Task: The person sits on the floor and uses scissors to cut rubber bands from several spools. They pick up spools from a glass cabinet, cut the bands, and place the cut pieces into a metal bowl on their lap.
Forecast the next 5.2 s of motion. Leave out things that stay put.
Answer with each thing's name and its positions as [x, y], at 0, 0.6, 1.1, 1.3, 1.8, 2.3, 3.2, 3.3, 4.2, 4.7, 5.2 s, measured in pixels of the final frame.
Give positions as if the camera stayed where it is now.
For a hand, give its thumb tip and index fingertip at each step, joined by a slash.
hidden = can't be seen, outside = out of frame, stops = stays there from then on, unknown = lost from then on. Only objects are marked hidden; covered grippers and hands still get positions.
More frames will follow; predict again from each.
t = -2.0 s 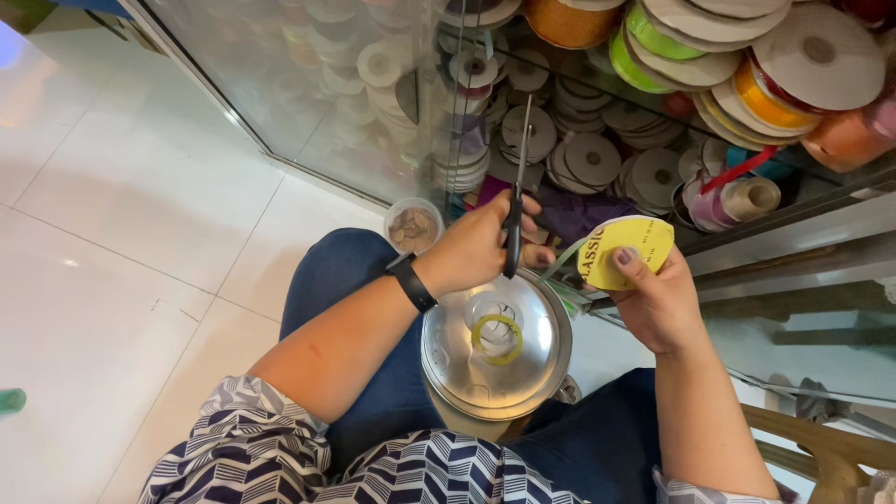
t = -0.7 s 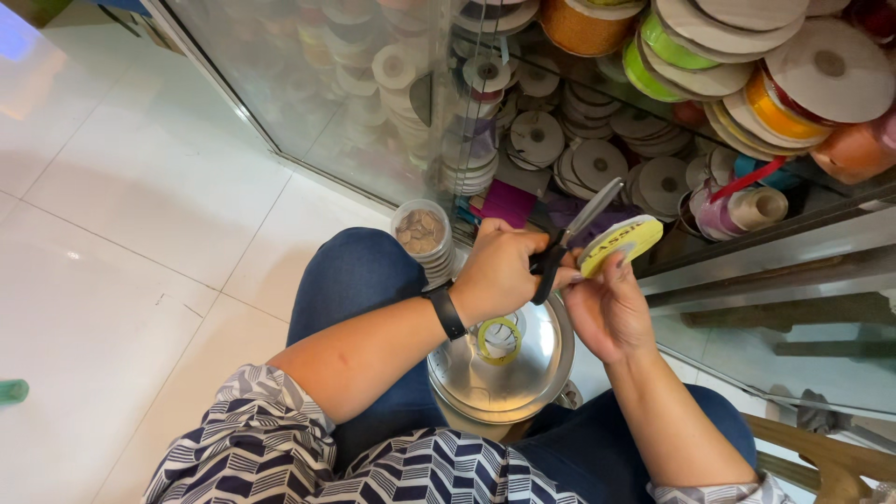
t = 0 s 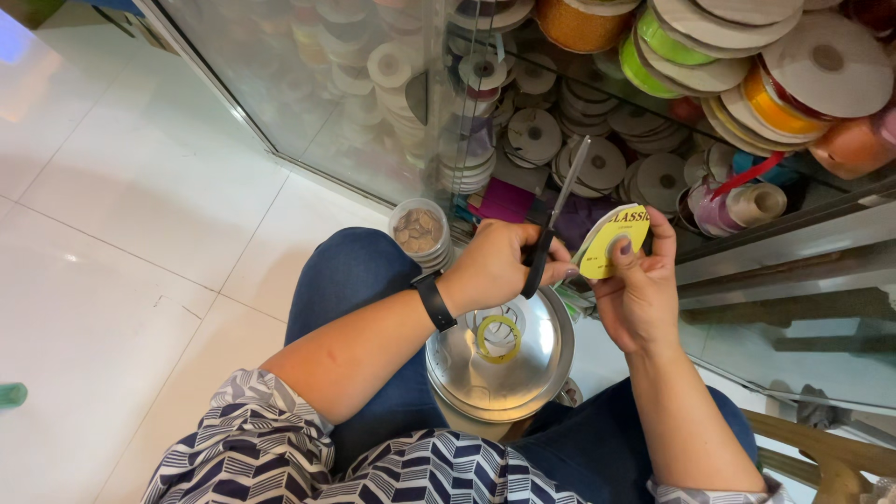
black-handled scissors: [550, 227] [554, 229] [570, 237] [546, 221] [556, 248] [560, 238] [567, 259] [567, 258] [558, 262] [545, 229] [519, 204]
yellow-labelled ribbon spool: [613, 242] [607, 243] [636, 239] [658, 233] [636, 242] [652, 238] [640, 247] [640, 247] [625, 252] [593, 262] [604, 263]
left hand: [573, 274]/[569, 264] [578, 272]/[570, 262] [579, 287]/[562, 272] [584, 267]/[570, 239] [591, 285]/[569, 272] [578, 293]/[564, 254] [570, 315]/[533, 291] [572, 319]/[533, 290] [564, 326]/[531, 266] [563, 283]/[525, 266] [564, 250]/[560, 235]
right hand: [624, 239]/[646, 218] [625, 240]/[627, 233] [641, 240]/[613, 228] [666, 235]/[640, 228] [633, 248]/[628, 233] [635, 236]/[651, 229] [603, 245]/[649, 231] [603, 247]/[650, 233] [599, 264]/[647, 238] [568, 275]/[605, 246] [590, 254]/[597, 243]

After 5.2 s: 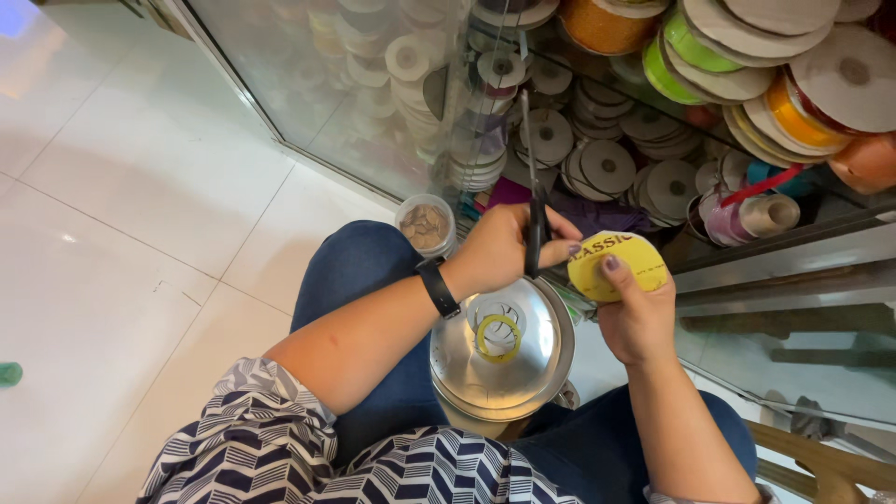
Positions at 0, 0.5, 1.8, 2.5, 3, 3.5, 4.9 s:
black-handled scissors: [535, 203] [584, 271] [577, 274] [552, 213] [557, 243] [570, 273] [565, 282]
yellow-labelled ribbon spool: [616, 266] [660, 269] [640, 281] [636, 279] [624, 268] [648, 280] [624, 289]
left hand: [578, 252]/[575, 236] [586, 341]/[553, 277] [536, 307]/[551, 270] [589, 274]/[577, 242] [607, 286]/[587, 240] [553, 333]/[538, 262] [550, 341]/[537, 264]
right hand: [602, 256]/[610, 246] [625, 264]/[658, 245] [593, 291]/[620, 268] [620, 275]/[636, 262] [606, 265]/[615, 246] [609, 286]/[627, 270] [586, 298]/[601, 287]

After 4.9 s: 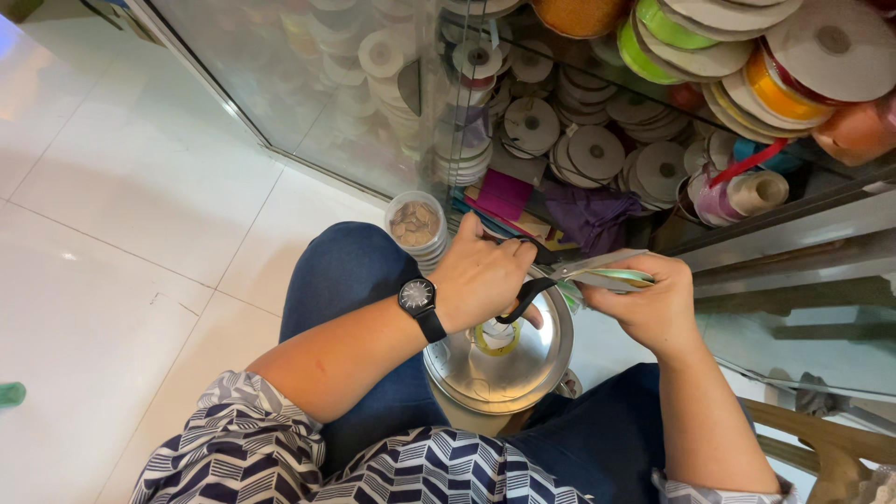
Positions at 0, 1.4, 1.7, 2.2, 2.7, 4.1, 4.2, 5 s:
black-handled scissors: [554, 273] [552, 267] [553, 265] [555, 256] [557, 265] [554, 251] [537, 210] [438, 147]
yellow-labelled ribbon spool: [613, 277] [615, 274] [616, 273] [628, 264] [634, 274] [605, 273] [596, 266] hidden
left hand: [541, 333]/[525, 256] [526, 280]/[528, 252] [539, 302]/[527, 251] [548, 301]/[532, 240] [529, 278]/[526, 263] [529, 280]/[513, 264] [553, 262]/[529, 240] [511, 188]/[497, 141]
right hand: [576, 288]/[591, 276] [586, 276]/[597, 267] [588, 273]/[600, 268] [600, 272]/[617, 255] [585, 279]/[608, 266] [570, 281]/[580, 264] [564, 266]/[572, 255] [622, 81]/[618, 86]

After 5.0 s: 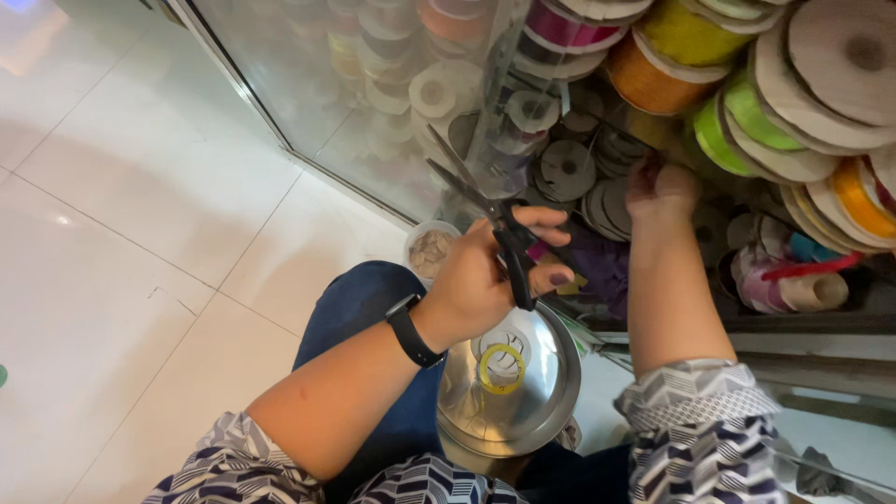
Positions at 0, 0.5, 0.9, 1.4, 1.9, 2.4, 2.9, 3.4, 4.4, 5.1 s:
black-handled scissors: [498, 218] [505, 213] [527, 235] [538, 236] [539, 242] [558, 246] [627, 217] [652, 223] [726, 253] [726, 253]
purple cloth: [599, 266] [599, 266] [609, 266] [622, 266] [569, 256] [648, 179] [592, 351] [606, 313] [658, 288] [671, 394]
thin white ribbon spool: hidden hidden hidden hidden hidden hidden hidden outside hidden [709, 279]
left hand: [575, 277]/[563, 220] [575, 276]/[563, 218] [582, 271]/[566, 231] [569, 283]/[565, 240] [570, 286]/[564, 244] [555, 293]/[545, 263] [586, 233]/[579, 213] [644, 219]/[633, 214] outside [689, 288]/[696, 279]
right hand: [672, 140]/[666, 143] [615, 125]/[611, 129] [582, 236]/[579, 239] [604, 287]/[597, 255] [597, 260]/[587, 234] [648, 198]/[646, 190] [608, 338]/[582, 325] [634, 309]/[637, 283] [694, 289]/[706, 260] [694, 337]/[705, 296]

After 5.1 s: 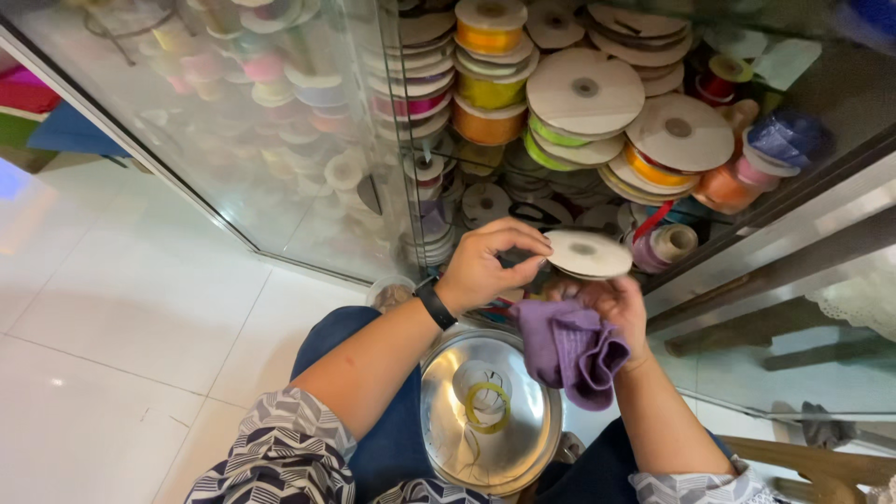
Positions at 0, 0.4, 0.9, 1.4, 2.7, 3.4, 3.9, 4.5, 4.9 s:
black-handled scissors: [539, 213] [539, 213] [539, 213] [535, 232] [504, 352] [517, 372] [490, 343] [447, 298] [477, 255]
purple cloth: [574, 350] [585, 342] [585, 350] [568, 315] hidden [565, 220] [571, 352] [577, 259] [558, 257]
thin white ribbon spool: [587, 253] [592, 280] [591, 288] [552, 282] [536, 247] [539, 269] [540, 357] [546, 287] [530, 306]
left hand: [547, 258]/[548, 249] [553, 275]/[555, 268] [549, 232]/[551, 225] [527, 229]/[531, 230] [472, 331]/[472, 326] [529, 364]/[525, 358] [514, 316]/[496, 299] [452, 306]/[443, 314] [476, 288]/[468, 276]
right hand: [572, 297]/[568, 262] [633, 281]/[588, 242] [577, 305]/[586, 283] [552, 283]/[553, 267] [550, 253]/[547, 236] [547, 254]/[551, 250] [545, 348]/[539, 335] [566, 291]/[553, 274] [523, 319]/[531, 302]

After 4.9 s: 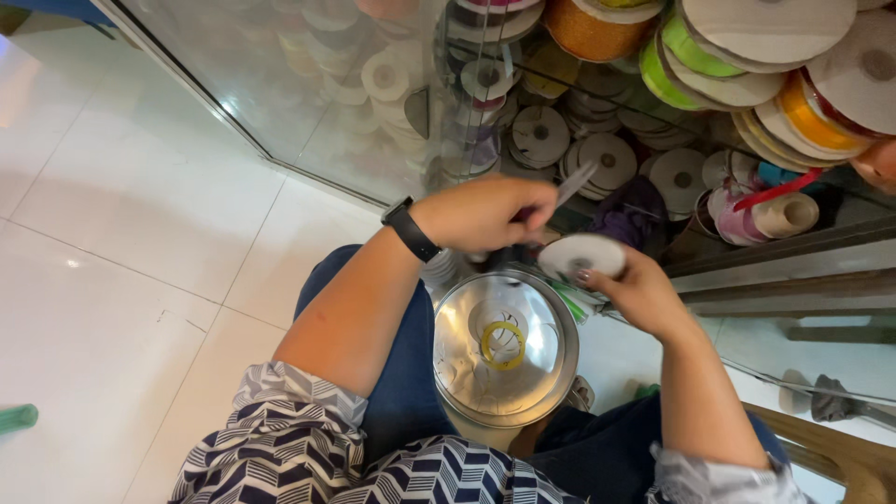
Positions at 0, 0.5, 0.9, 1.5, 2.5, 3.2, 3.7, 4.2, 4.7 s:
black-handled scissors: [549, 204] [617, 262] [636, 257] [558, 185] [604, 268] [607, 267] [609, 282] [598, 273] [597, 261]
thin white ribbon spool: [581, 259] [671, 243] [681, 287] [648, 273] [692, 253] [680, 266] [683, 282] [658, 284] [667, 254]
left hand: [537, 241]/[531, 226] [619, 265]/[601, 245] [596, 283]/[603, 254] [607, 263]/[595, 210] [612, 342]/[567, 277] [613, 335]/[577, 263] [616, 345]/[575, 295] [594, 332]/[561, 273] [603, 303]/[565, 268]
right hand: [575, 276]/[585, 256] [669, 250]/[625, 237] [638, 274]/[656, 273] [627, 272]/[645, 268] [687, 247]/[709, 233] [652, 265]/[701, 248] [643, 288]/[688, 266] [622, 298]/[645, 275] [654, 252]/[681, 240]

